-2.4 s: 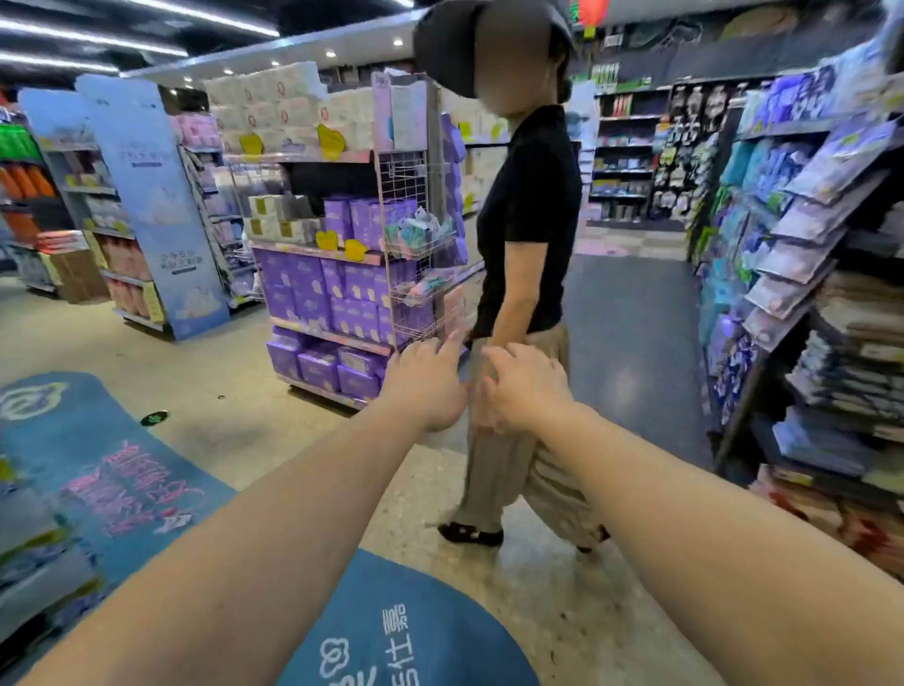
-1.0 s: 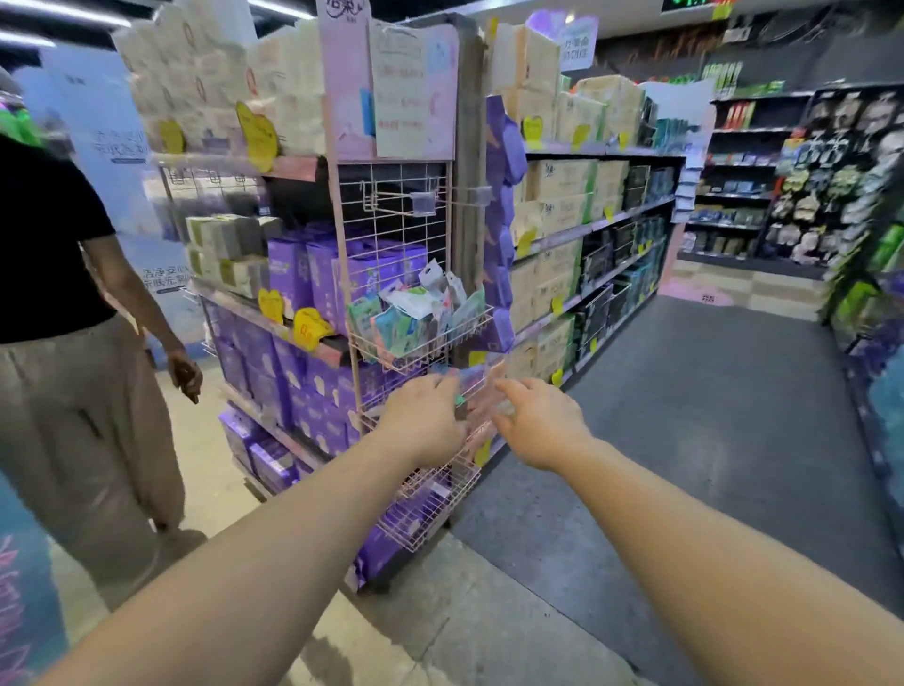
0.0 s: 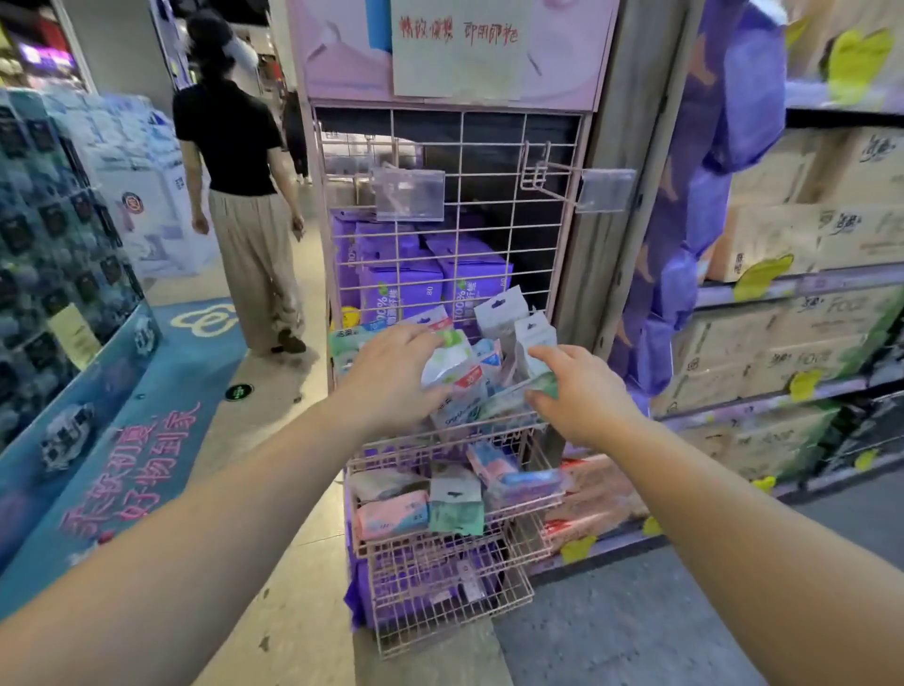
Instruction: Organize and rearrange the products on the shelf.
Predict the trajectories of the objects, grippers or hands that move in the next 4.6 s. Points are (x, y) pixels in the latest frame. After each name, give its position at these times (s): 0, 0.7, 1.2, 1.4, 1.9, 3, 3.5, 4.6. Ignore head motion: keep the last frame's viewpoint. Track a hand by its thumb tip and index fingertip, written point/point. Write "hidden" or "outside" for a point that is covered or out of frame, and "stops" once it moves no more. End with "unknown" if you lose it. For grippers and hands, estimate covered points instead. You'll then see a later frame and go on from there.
green and blue wipes packet: hidden (541, 390) (558, 386) (551, 390) (521, 367) (518, 391) stops
white wipes packet with green leaves: (534, 347) (534, 347) (531, 346) (529, 347) (556, 371) (533, 334) (527, 344) (509, 346)
left hand: (456, 380)/(444, 329) (522, 350)/(505, 324) (557, 404)/(543, 362) (539, 396)/(536, 375) (525, 357)/(510, 335) (532, 334)/(509, 312) (526, 321)/(502, 333) (418, 287)/(410, 292)
right hand: (526, 387)/(529, 342) (562, 338)/(548, 303) (553, 346)/(534, 306) (542, 350)/(526, 312) (555, 354)/(562, 347) (524, 309)/(524, 300) (551, 361)/(527, 344) (521, 327)/(518, 307)

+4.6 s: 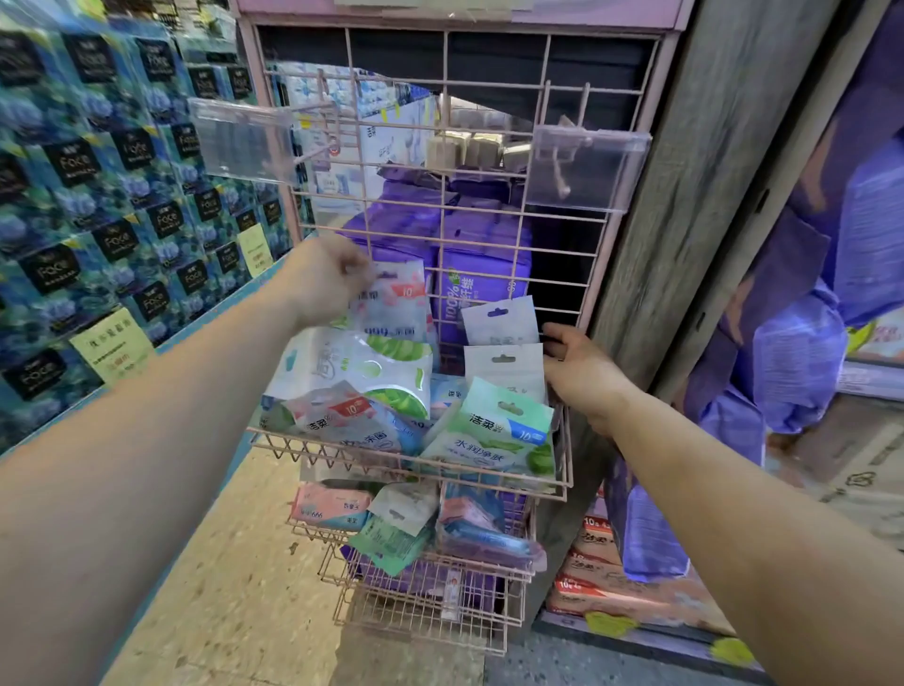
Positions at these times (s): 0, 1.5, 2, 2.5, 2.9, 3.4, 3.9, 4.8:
green and blue wipes packet: (489, 431) (489, 431) (489, 431) (489, 431) (489, 427) (322, 273) (370, 314) (396, 319)
white wipes packet with green leaves: (353, 371) (353, 371) (353, 371) (353, 371) (353, 371) (353, 371) (397, 361) (521, 418)
white wipes packet with green leaves: (504, 371) hidden (522, 344) (527, 359) (527, 336) (529, 327) stops
white wipes packet with green leaves: (500, 322) (435, 291) (420, 278) hidden hidden hidden hidden hidden
left hand: (374, 271)/(372, 275) (390, 256)/(388, 255) (377, 249)/(374, 248) (517, 330)/(513, 328) (499, 424)/(507, 383) (274, 269)/(272, 264) (337, 333)/(317, 349) (506, 402)/(490, 368)
right hand: (519, 352)/(540, 324) (521, 334)/(497, 348) (533, 362)/(536, 358) (554, 377)/(558, 351) (529, 353)/(530, 371) (423, 364)/(437, 339) (439, 403)/(453, 379) (520, 412)/(545, 386)

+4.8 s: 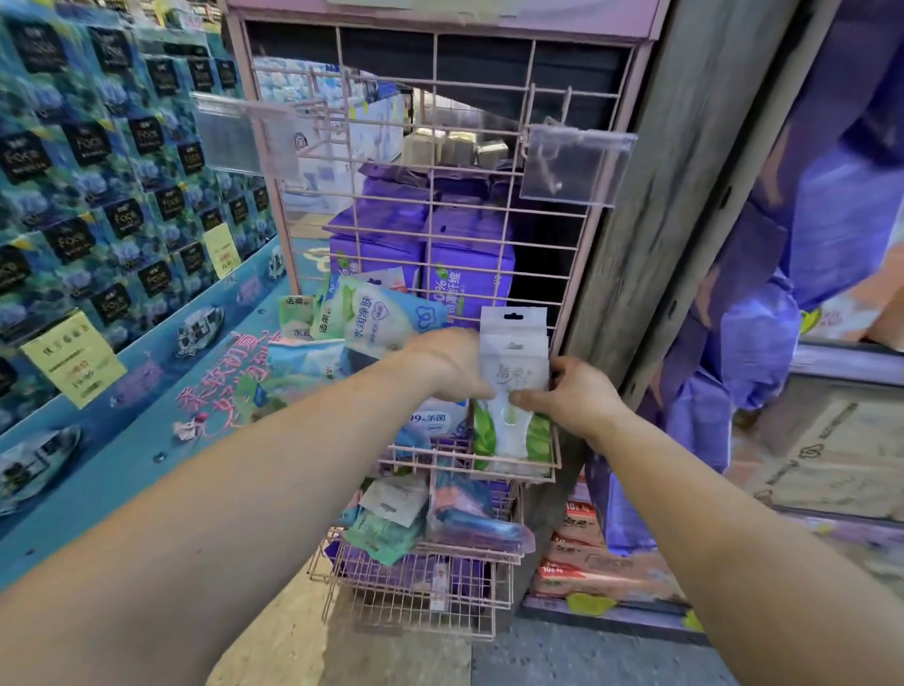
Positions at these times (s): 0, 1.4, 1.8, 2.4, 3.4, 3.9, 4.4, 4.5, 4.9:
green and blue wipes packet: (384, 317) (384, 317) (384, 317) (384, 317) (385, 322) (310, 323) (350, 361) (355, 360) (342, 363)
white wipes packet with green leaves: (511, 403) (501, 385) stops
pink and blue wipes packet: hidden (410, 403) (421, 407) (371, 415) (524, 274) (408, 338) stops
green and blue wipes packet: (275, 396) (275, 396) (280, 402) (252, 394) (232, 392) stops
light blue soft wipes pack: (307, 361) (307, 361) (307, 361) (320, 358) (320, 390) stops
left hand: (495, 390)/(478, 358) (264, 301)/(263, 310) (256, 410)/(249, 378) (281, 391)/(270, 362) (363, 315)/(359, 269) (274, 315)/(296, 307) (323, 337)/(336, 333) (331, 337)/(339, 324) (318, 377)/(329, 339)
right hand: (509, 399)/(530, 374) (376, 377)/(384, 371) (389, 365)/(402, 360) (316, 347)/(339, 351) (516, 272)/(528, 263) (397, 336)/(411, 310) (381, 353)/(394, 340) (386, 348)/(402, 337) (387, 359)/(422, 334)

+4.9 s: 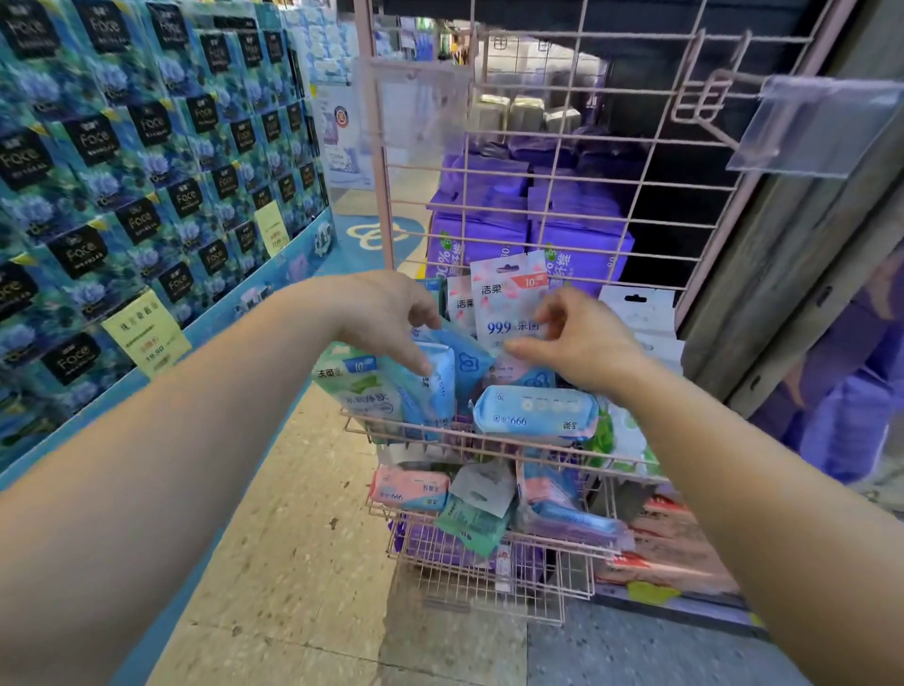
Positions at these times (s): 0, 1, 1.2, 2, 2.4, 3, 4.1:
pink and blue wipes packet: (511, 318) (552, 348) stops
light blue soft wipes pack: (535, 413) (553, 380) (554, 423) (497, 527) (495, 470) (477, 461) (477, 461)
white wipes packet with green leaves: (483, 487) (483, 487) (483, 487) hidden hidden (481, 498) (381, 540)
left hand: (434, 368)/(435, 326) (429, 369)/(431, 339) (454, 357)/(474, 322) (479, 520)/(479, 517) (465, 489)/(463, 465) (473, 549)/(466, 515) (386, 548)/(387, 525)
right hand: (504, 349)/(536, 322) (567, 402)/(570, 348) (574, 447)/(568, 393) (525, 532)/(521, 542) (521, 490)/(513, 479) (499, 534)/(499, 506) (485, 536)/(474, 510)

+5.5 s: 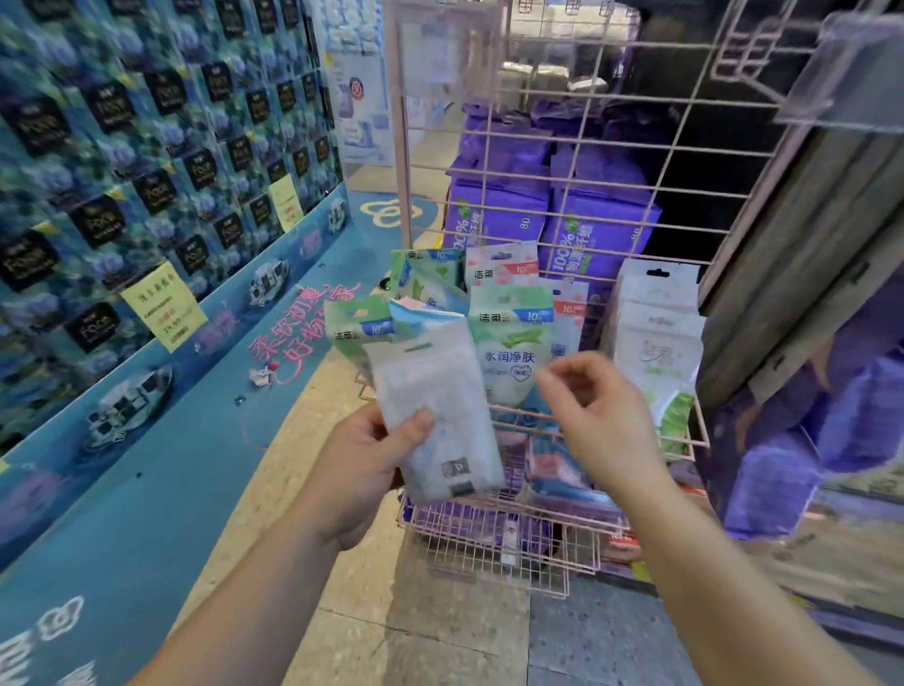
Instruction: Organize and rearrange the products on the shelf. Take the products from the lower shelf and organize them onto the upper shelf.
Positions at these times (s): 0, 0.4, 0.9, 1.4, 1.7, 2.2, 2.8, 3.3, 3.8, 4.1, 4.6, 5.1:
white wipes packet with green leaves: (436, 410) (673, 339) (612, 340) (656, 343) (674, 363) (689, 355) (689, 355) (689, 355) (689, 355) (689, 355) (689, 355) hidden
white wipes packet with green leaves: hidden hidden hidden hidden hidden hidden hidden (447, 497) (588, 472) (607, 411) (664, 345) (674, 351)
left hand: (432, 413)/(437, 408) (633, 378)/(644, 355) (654, 350)/(648, 349) (642, 360)/(632, 342) (630, 407)/(601, 354) (421, 457)/(418, 432) (368, 414)/(381, 396) (443, 521)/(464, 490) (567, 516)/(566, 485) (582, 449)/(584, 426) (648, 405)/(621, 367) (641, 383)/(604, 316)
right hand: (539, 372)/(543, 371) (681, 367)/(683, 362) (640, 423)/(637, 382) (681, 387)/(691, 373) (688, 400)/(708, 374) (491, 505)/(487, 503) (473, 503)/(468, 494) (463, 542)/(454, 507) (595, 471)/(573, 450) (631, 441)/(618, 421) (686, 402)/(732, 359) (670, 396)/(679, 354)

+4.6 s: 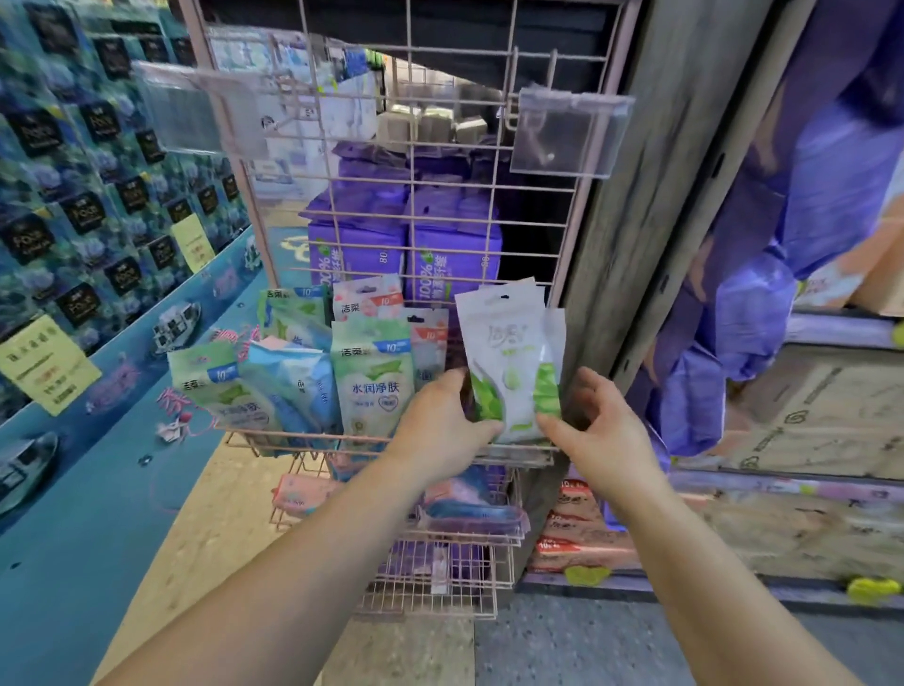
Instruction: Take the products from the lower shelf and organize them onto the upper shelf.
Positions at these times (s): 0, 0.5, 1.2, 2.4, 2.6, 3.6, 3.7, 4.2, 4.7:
white wipes packet with green leaves: (508, 361) (515, 367) (516, 374) (516, 382) (504, 388) stops
pink and blue wipes packet: (473, 516) (473, 516) (473, 516) (473, 516) (473, 516) (472, 514) (457, 520) (356, 468) (190, 419)
left hand: (504, 418)/(483, 385) (497, 398)/(463, 338) (522, 429)/(495, 354) (512, 424)/(499, 399) (498, 407)/(463, 365) (469, 597)/(455, 496) (454, 554)/(449, 511) (339, 493)/(343, 461) (189, 446)/(189, 421)
right hand: (534, 411)/(576, 367) (523, 408)/(526, 367) (523, 415)/(530, 353) (521, 389)/(517, 363) (571, 377)/(574, 364) (464, 494)/(458, 502) (476, 459)/(460, 490) (395, 461)/(386, 459) (379, 372)/(391, 349)

